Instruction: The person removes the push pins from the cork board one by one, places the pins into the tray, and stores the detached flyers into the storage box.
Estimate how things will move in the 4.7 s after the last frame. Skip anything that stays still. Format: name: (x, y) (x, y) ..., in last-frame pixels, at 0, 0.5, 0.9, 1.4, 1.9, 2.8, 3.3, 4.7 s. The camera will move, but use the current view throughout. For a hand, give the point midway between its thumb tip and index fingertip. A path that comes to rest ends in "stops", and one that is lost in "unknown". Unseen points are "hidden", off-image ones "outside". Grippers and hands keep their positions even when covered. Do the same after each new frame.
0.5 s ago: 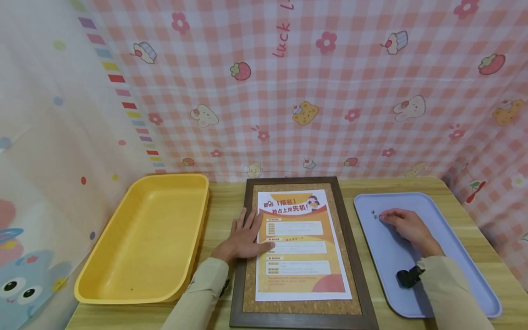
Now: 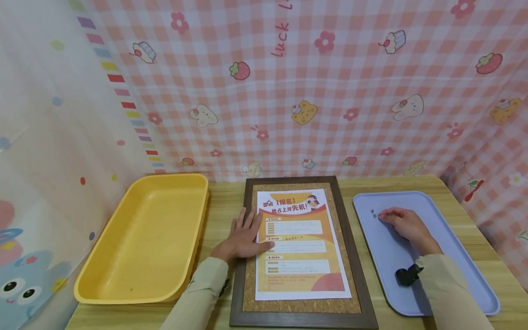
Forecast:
right hand: (372, 214) (372, 213) (372, 213) (372, 211) (365, 201) (328, 192) (305, 196) (270, 200)

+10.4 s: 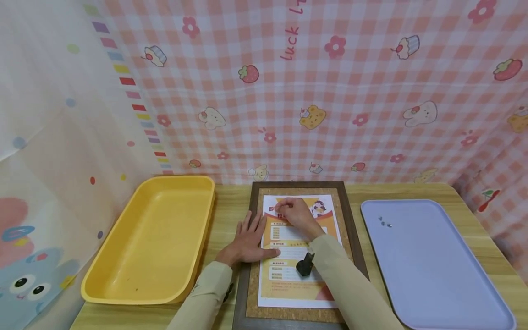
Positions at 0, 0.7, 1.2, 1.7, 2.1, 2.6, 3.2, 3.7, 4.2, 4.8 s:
small metal push pin: (276, 207) (281, 210) (293, 205) (322, 201) (348, 200) (368, 203) (392, 210) (393, 219) (394, 223) (393, 223)
right hand: (275, 207) (280, 209) (291, 203) (319, 198) (343, 197) (361, 200) (384, 208) (385, 215) stops

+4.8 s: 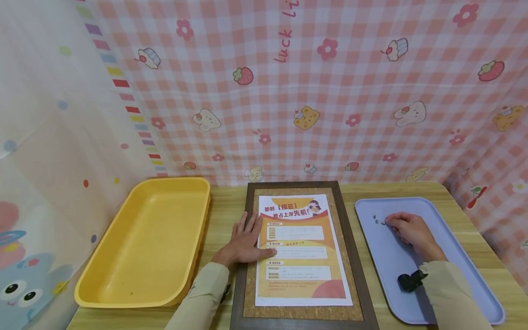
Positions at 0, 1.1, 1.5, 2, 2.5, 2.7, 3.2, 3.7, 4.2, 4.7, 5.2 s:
right hand: (379, 217) (377, 209) (350, 198) (328, 193) (319, 194) (318, 194) (318, 194) (317, 195) (317, 194) (316, 204) (318, 219)

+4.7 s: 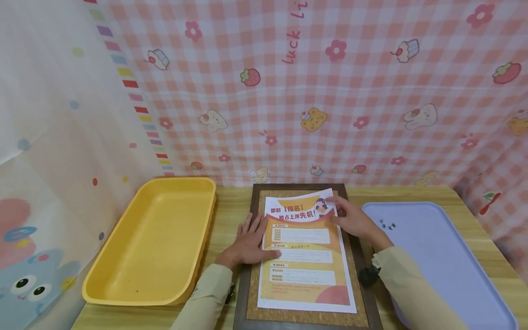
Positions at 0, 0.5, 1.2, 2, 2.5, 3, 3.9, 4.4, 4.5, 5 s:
orange and white printed flyer: (303, 249) (302, 248) (302, 242) (299, 238) (287, 234) (271, 228) (223, 219) (195, 219) (191, 219) (175, 227)
right hand: (322, 206) (323, 222) (327, 221) (325, 216) (316, 210) (300, 202) (260, 194) (233, 197) (229, 198) (213, 207)

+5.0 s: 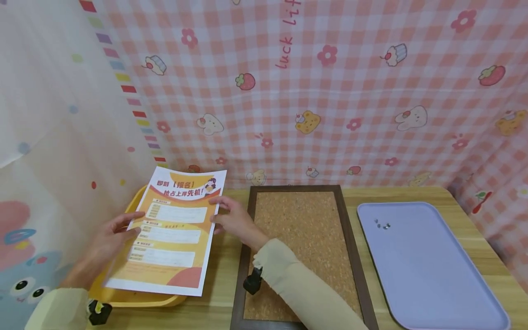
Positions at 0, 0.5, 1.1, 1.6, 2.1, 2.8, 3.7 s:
orange and white printed flyer: (172, 229) (160, 234) (155, 237) (153, 239) (150, 240) (154, 243) (163, 245)
left hand: (147, 216) (138, 217) (136, 221) (134, 223) (134, 224) (133, 222) (137, 224)
right hand: (210, 208) (198, 214) (192, 216) (187, 218) (184, 223) stops

